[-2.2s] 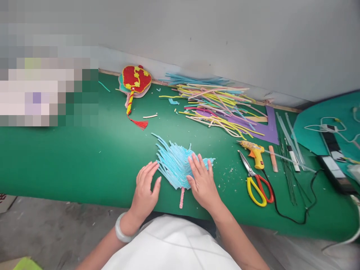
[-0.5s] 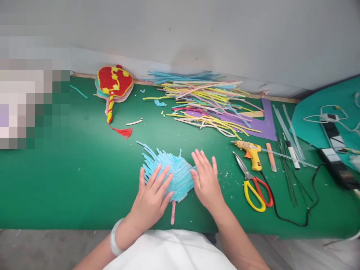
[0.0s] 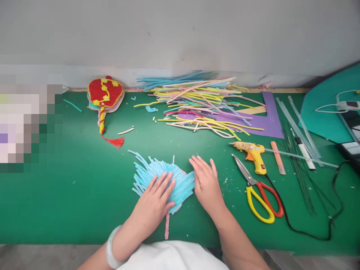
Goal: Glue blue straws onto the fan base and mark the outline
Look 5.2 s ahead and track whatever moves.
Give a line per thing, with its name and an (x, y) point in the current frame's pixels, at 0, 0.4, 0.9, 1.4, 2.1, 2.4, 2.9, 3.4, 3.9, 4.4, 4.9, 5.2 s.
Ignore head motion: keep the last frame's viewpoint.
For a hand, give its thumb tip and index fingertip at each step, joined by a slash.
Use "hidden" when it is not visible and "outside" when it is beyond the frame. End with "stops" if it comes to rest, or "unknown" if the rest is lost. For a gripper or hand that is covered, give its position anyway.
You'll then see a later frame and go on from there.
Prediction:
blue pipe-cleaner sheet: (170, 180) (170, 180) (170, 180) (170, 180) (168, 184) (166, 182) (165, 176) (164, 182) (155, 171) (137, 167) (130, 162) (139, 170)
yellow fan with pink rim and handle: (167, 225) (167, 225) (167, 225) (167, 225) (167, 225) (167, 225) (167, 225) (167, 225) (167, 225) (170, 188) (181, 172) (199, 165)
left hand: (173, 200)/(177, 183) (174, 200)/(177, 182) (151, 195)/(156, 180) (128, 201)/(130, 192) (139, 198)/(141, 189) (140, 200)/(141, 188) (138, 186)/(144, 184) (154, 187)/(156, 177) (141, 178)/(142, 164) (115, 179)/(118, 160) (102, 177)/(104, 154) (123, 178)/(122, 160)
right hand: (197, 173)/(188, 160) (181, 171)/(177, 162) (177, 169)/(174, 163) (208, 193)/(209, 183) (183, 194)/(183, 190) (177, 194)/(180, 184) (176, 187)/(180, 175) (175, 196)/(175, 187) (195, 203)/(191, 191) (169, 212)/(165, 195) (184, 192)/(178, 179) (205, 183)/(198, 171)

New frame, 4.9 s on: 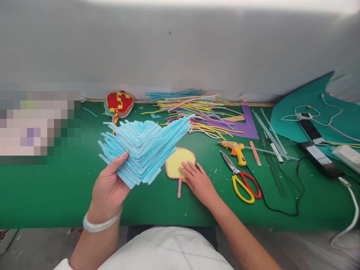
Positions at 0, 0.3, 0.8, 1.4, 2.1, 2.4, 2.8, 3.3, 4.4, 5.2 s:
blue pipe-cleaner sheet: (143, 150) (148, 159) (153, 160) (155, 163) (156, 163) (174, 168) (177, 162) stops
yellow fan with pink rim and handle: (180, 163) (194, 157) (188, 163) (172, 175) (188, 170) (233, 160) (184, 168) (174, 173) (165, 154) (166, 156)
left hand: (128, 154)/(127, 141) (139, 161)/(136, 150) (144, 162)/(142, 152) (146, 165)/(145, 155) (148, 165)/(147, 156) (167, 169)/(167, 164) (155, 186)/(151, 176) (165, 188)/(158, 173) (160, 158)/(162, 153) (160, 161)/(161, 153)
right hand: (183, 179)/(178, 170) (199, 172)/(193, 164) (194, 178)/(186, 169) (175, 189)/(168, 179) (195, 188)/(198, 195) (230, 182)/(234, 192) (193, 187)/(198, 198) (180, 190)/(184, 200) (190, 135)/(189, 136) (178, 113)/(173, 113)

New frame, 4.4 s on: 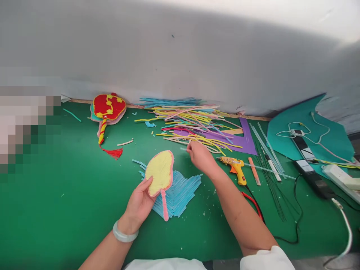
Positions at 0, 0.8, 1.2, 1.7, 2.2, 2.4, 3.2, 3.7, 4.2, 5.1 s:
yellow fan with pink rim and handle: (159, 173) (161, 174) (156, 174) (150, 171) (169, 187) (172, 198) (170, 193) stops
gray-blue marking pen: hidden hidden hidden hidden (234, 153) (241, 180) (239, 192) (225, 197) (189, 211) (181, 219)
translucent pen cap: hidden hidden hidden hidden (224, 142) (234, 166) (230, 178) (217, 182) (174, 201) (164, 207)
left hand: (154, 178)/(156, 169) (154, 180)/(155, 170) (150, 180)/(151, 175) (144, 178)/(144, 174) (163, 189)/(163, 179) (169, 198)/(164, 188) (166, 197)/(154, 182) (170, 210)/(168, 202) (185, 208)/(182, 201) (165, 212)/(172, 203)
right hand: (189, 150)/(187, 151) (177, 126)/(171, 125) (214, 129)/(211, 129) (198, 133)/(200, 129) (239, 161)/(235, 154) (245, 188)/(240, 180) (243, 202)/(236, 193) (231, 208)/(223, 197) (199, 221)/(194, 211) (185, 226)/(177, 218)

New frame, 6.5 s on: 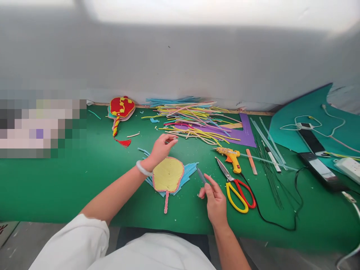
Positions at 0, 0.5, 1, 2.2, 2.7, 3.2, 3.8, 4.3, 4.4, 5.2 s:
yellow fan with pink rim and handle: (168, 175) (168, 175) (168, 175) (169, 172) (166, 158) (169, 172) (169, 173) stops
gray-blue marking pen: (202, 178) (213, 184) (204, 182) (191, 175) stops
translucent pen cap: (169, 140) (186, 134) (186, 136) stops
left hand: (177, 140)/(177, 138) (186, 140)/(187, 131) (162, 176)/(167, 160) (156, 187)/(166, 177) (151, 168)/(155, 161) (159, 187)/(169, 179) (159, 189)/(169, 183) (158, 189)/(167, 182) stops
right hand: (206, 185)/(203, 177) (213, 183)/(212, 182) (198, 187)/(195, 180) (194, 187)/(183, 171) (194, 186)/(184, 170) stops

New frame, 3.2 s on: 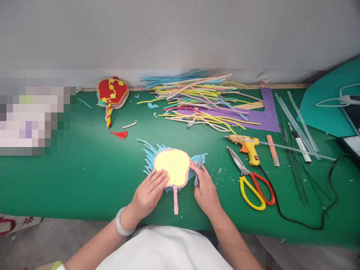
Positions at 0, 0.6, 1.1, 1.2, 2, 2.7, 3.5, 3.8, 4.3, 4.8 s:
gray-blue marking pen: (198, 171) (198, 171) (198, 171) (198, 171) (199, 170) (213, 169) stops
left hand: (161, 186)/(171, 179) (162, 187)/(172, 182) (160, 187)/(169, 181) (159, 186)/(167, 180) (159, 186)/(169, 180) (158, 179)/(159, 164) (134, 170)/(136, 171) (137, 172)/(139, 174) (155, 180)/(156, 174) (155, 181)/(150, 167)
right hand: (201, 182)/(189, 166) (201, 182)/(189, 165) (201, 183)/(189, 166) (201, 183)/(189, 165) (202, 183)/(190, 163) (207, 175)/(204, 163) (207, 178)/(207, 167) (207, 179)/(207, 167) unknown

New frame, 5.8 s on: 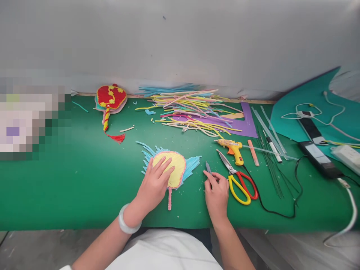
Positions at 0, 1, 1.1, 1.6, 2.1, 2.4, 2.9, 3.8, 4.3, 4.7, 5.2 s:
gray-blue marking pen: (209, 170) (197, 171) (197, 171) (195, 172) (196, 172) (195, 171) (200, 173) (196, 171) (195, 171) (197, 175) (199, 177)
left hand: (163, 177)/(176, 169) (181, 176)/(188, 163) stops
right hand: (210, 179)/(204, 172) (195, 169)/(195, 167) (194, 169)/(193, 166) (192, 170)/(191, 167) (193, 170)/(192, 167) (192, 169)/(191, 166) (198, 169)/(197, 168) (193, 169)/(192, 166) (193, 169)/(192, 166) (194, 170)/(193, 169) (195, 172)/(193, 172)

